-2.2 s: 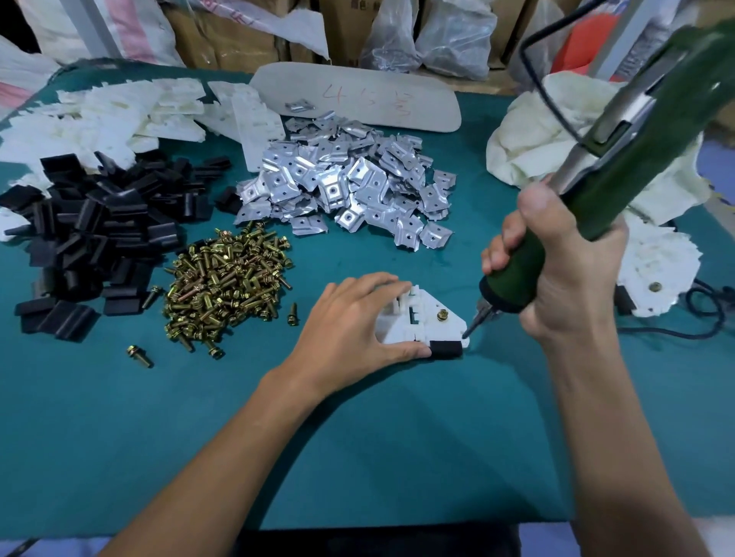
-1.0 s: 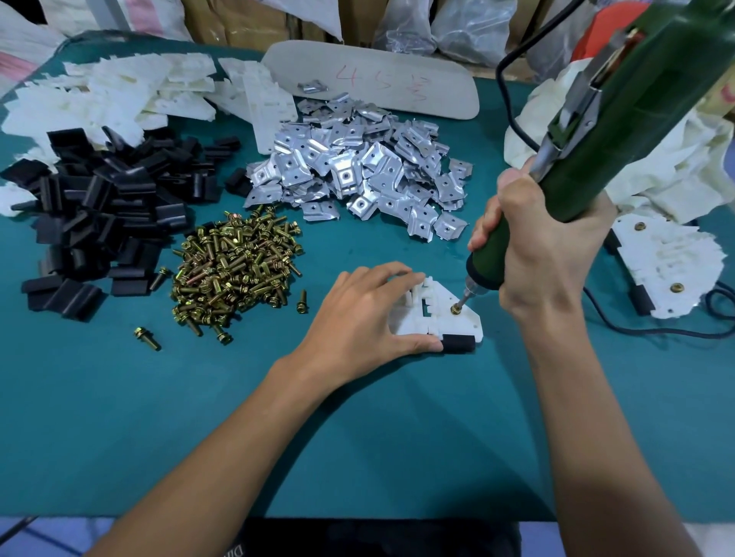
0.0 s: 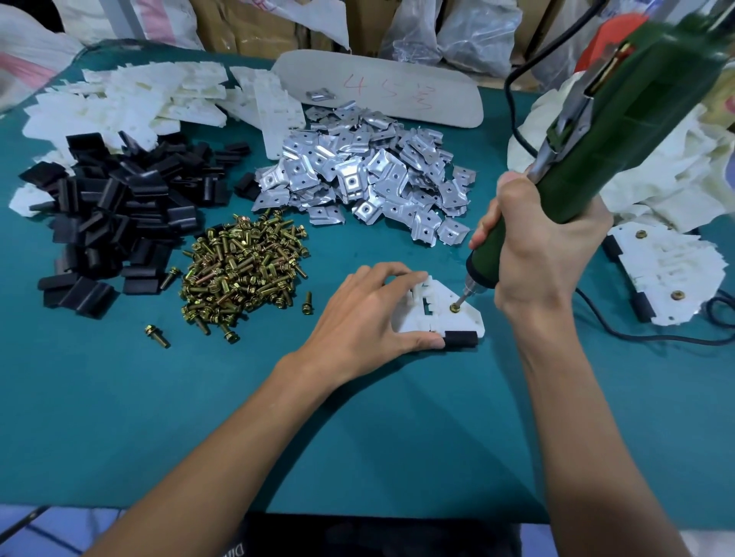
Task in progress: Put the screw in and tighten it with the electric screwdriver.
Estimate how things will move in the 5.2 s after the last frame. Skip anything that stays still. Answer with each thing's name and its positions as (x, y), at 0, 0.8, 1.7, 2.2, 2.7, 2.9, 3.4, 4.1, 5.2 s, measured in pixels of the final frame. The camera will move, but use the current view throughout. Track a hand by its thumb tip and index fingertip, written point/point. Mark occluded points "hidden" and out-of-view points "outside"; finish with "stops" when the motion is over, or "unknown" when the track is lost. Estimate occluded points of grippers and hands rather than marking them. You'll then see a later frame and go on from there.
green electric screwdriver: (595, 152) (659, 140) (634, 147) (614, 150) (593, 146) (589, 143) (586, 141) (651, 144) (565, 337)
assembled white board with brass screws: (426, 310) (410, 321) (420, 310) (418, 311) (417, 310) (417, 310) (417, 307) (420, 307) (423, 292)
left hand: (443, 339)/(423, 272) (415, 278)/(342, 292) (448, 342)/(422, 277) (445, 342)/(421, 279) (445, 341)/(420, 277) (445, 340)/(421, 275) (444, 338)/(420, 273) (447, 338)/(420, 274) (435, 324)/(416, 265)
right hand: (503, 172)/(512, 194) (578, 111)/(573, 157) (530, 148)/(541, 186) (517, 153)/(527, 182) (497, 159)/(520, 174) (502, 172)/(523, 179) (501, 158)/(519, 174) (612, 116)/(580, 154) (417, 311)/(408, 282)

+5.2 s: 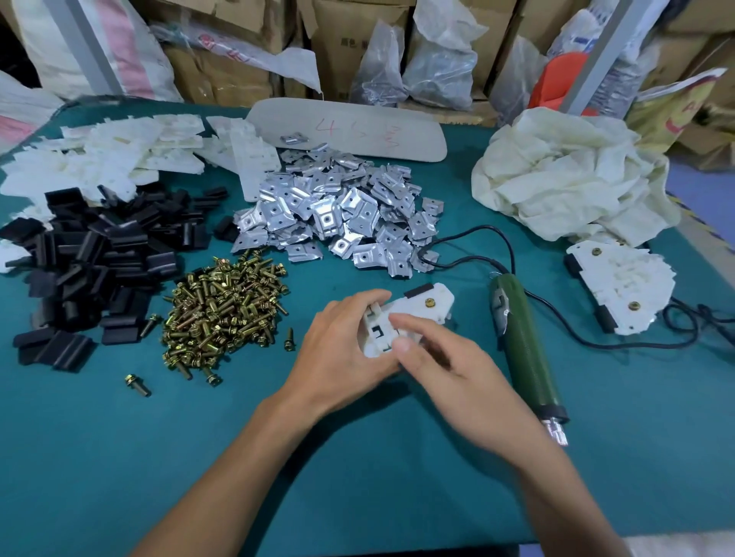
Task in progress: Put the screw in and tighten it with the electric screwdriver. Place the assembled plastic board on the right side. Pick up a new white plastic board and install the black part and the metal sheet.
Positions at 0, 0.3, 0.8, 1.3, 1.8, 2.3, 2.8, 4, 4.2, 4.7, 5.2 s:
assembled white board with brass screws: (396, 323) (484, 299) (607, 282) (607, 272) (612, 253) stops
white plastic board: hidden hidden hidden hidden hidden hidden hidden (247, 168) (263, 186) (260, 167) (377, 313)
left hand: (412, 351)/(392, 296) (407, 333)/(394, 293) (408, 332)/(399, 306) (407, 333)/(401, 316) (389, 307)/(388, 300) (159, 198)/(165, 190) (129, 139)/(83, 118) (245, 199)/(242, 156) (241, 206)/(244, 170) (250, 149)/(250, 158) (336, 253)/(344, 292)
right hand: (392, 342)/(383, 314) (466, 303)/(485, 292) (596, 275)/(604, 252) (567, 285)/(601, 247) (425, 276)/(438, 250) (402, 301)/(399, 293) (427, 308)/(420, 300) (422, 306)/(414, 303) (421, 302)/(416, 301) (418, 301)/(414, 296) (415, 288)/(404, 299)

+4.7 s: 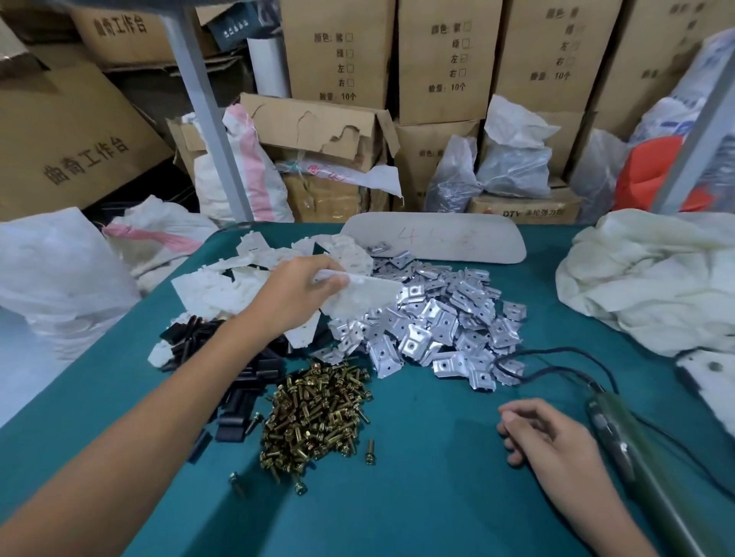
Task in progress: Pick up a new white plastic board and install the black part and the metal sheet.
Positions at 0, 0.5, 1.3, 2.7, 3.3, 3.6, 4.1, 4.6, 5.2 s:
white plastic board: (354, 292) (459, 438) (455, 484) (458, 477) (458, 477) (468, 475) (475, 466) (477, 472) (479, 471)
black plastic clip: hidden hidden hidden (506, 440) (511, 421) (518, 414) (500, 415) (489, 420) (488, 416)
black plastic clip: hidden hidden hidden (275, 301) (359, 360) (410, 396) stops
left hand: (346, 276)/(345, 281) (418, 373)/(424, 409) (402, 448)/(402, 446) (280, 297)/(283, 286) (422, 402)/(420, 379) (498, 457)/(446, 430) (486, 439)/(459, 412) (486, 440)/(469, 392) (482, 432)/(472, 398)
right hand: (504, 420)/(499, 416) (499, 413)/(488, 420) (451, 456)/(448, 420) (479, 429)/(469, 410) (518, 426)/(528, 407) (512, 420)/(529, 410) (501, 407)/(502, 415) (491, 414)/(499, 405) (487, 410)/(497, 404)

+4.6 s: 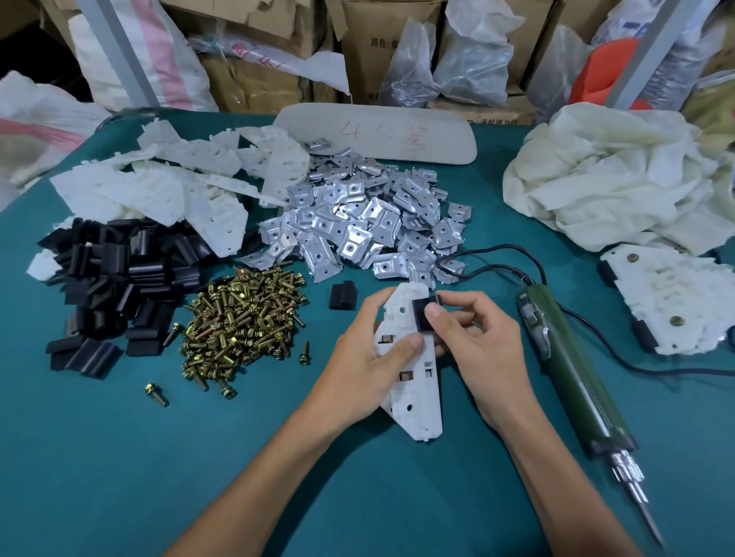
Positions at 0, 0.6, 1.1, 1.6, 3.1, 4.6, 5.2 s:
white plastic board: (410, 362) (412, 361) (410, 363) (416, 372) (373, 302) (403, 330) (407, 372)
black plastic clip: (425, 314) (424, 311) (427, 312) (420, 317) (373, 253) (406, 287) (426, 325)
black plastic clip: (343, 296) (343, 296) hidden hidden (416, 330) (439, 370) (441, 408)
left hand: (420, 332)/(407, 288) (418, 326)/(410, 294) (380, 299)/(378, 274) (430, 337)/(426, 270) (382, 300)/(346, 282) (409, 322)/(380, 315) (396, 276)/(387, 252)
right hand: (427, 307)/(436, 299) (424, 305)/(434, 298) (427, 303)/(435, 296) (417, 318)/(419, 297) (417, 323)/(411, 314) (454, 294)/(444, 322) (455, 297)/(447, 313)

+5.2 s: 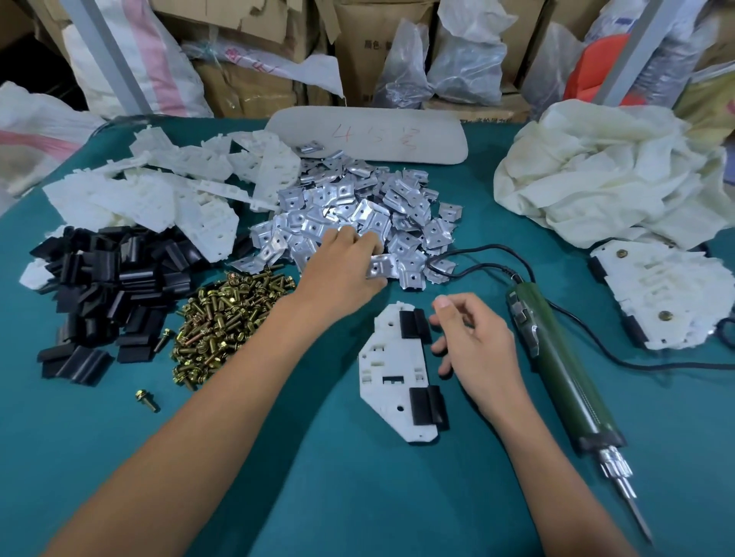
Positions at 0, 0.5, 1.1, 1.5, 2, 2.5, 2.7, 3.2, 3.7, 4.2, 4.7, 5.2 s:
white plastic board: (396, 372) (396, 372) (397, 373) (392, 374) (396, 361) (393, 357) (397, 357) (399, 368) stops
black plastic clip: (415, 325) (415, 325) (421, 319) (420, 318) (433, 307) (428, 302) (428, 299) (431, 307) (419, 321) stops
silver metal bracket: (377, 266) (386, 301) (397, 317) (394, 317) (410, 304) (405, 301) (405, 302) (408, 312) (395, 317) stops
silver metal bracket: hidden hidden hidden hidden hidden hidden hidden hidden (348, 244) (343, 310) (385, 369) (402, 396)
left hand: (386, 277)/(377, 253) (394, 319)/(380, 296) (414, 333)/(399, 299) (404, 335)/(392, 300) (417, 326)/(395, 284) (399, 314)/(401, 326) (394, 312)/(404, 304) (392, 314)/(402, 334) (358, 247)/(336, 231) (352, 316)/(340, 302) (383, 389)/(376, 354) (407, 415)/(396, 372)
right hand: (443, 297)/(435, 312) (443, 303)/(427, 301) (422, 318)/(415, 302) (415, 318)/(416, 303) (421, 312)/(430, 294) (413, 307)/(426, 287) (419, 307)/(424, 285) (416, 309)/(426, 293) (422, 305)/(424, 288) (431, 309)/(429, 295) (459, 374)/(440, 378) (437, 386)/(423, 386)

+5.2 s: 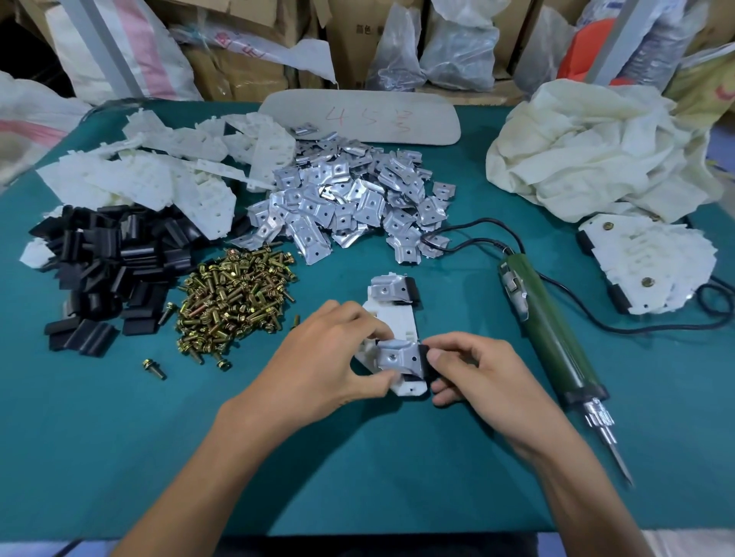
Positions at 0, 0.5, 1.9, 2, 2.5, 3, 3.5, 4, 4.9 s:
white plastic board: (393, 331) (388, 333) (375, 253) (375, 253) (377, 252) (375, 254) (372, 254) (364, 251) (367, 259)
black plastic clip: (412, 289) (400, 291) (406, 209) (406, 209) (408, 209) (401, 211) (401, 213) (390, 210) (390, 221)
black plastic clip: (427, 362) (424, 362) (413, 286) (411, 286) (413, 284) (413, 286) (408, 279) (402, 276) (407, 280)
silver metal bracket: (389, 288) (377, 292) (384, 207) (383, 207) (386, 206) (380, 208) (379, 211) (368, 212) (370, 221)
silver metal bracket: (399, 358) (397, 362) (391, 289) (389, 288) (391, 288) (391, 289) (381, 283) (373, 274) (379, 281)
left hand: (404, 375)/(393, 337) (402, 385)/(388, 349) (383, 301)/(376, 260) (380, 300)/(375, 260) (387, 305)/(375, 265) (390, 308)/(375, 266) (354, 273)/(359, 244) (346, 273)/(345, 245) (349, 277)/(346, 257)
right hand: (432, 351)/(419, 351) (426, 354)/(417, 351) (403, 289)/(407, 270) (404, 288)/(404, 269) (408, 287)/(405, 268) (408, 288)/(404, 270) (400, 283)/(398, 259) (388, 302)/(394, 251) (405, 298)/(397, 259)

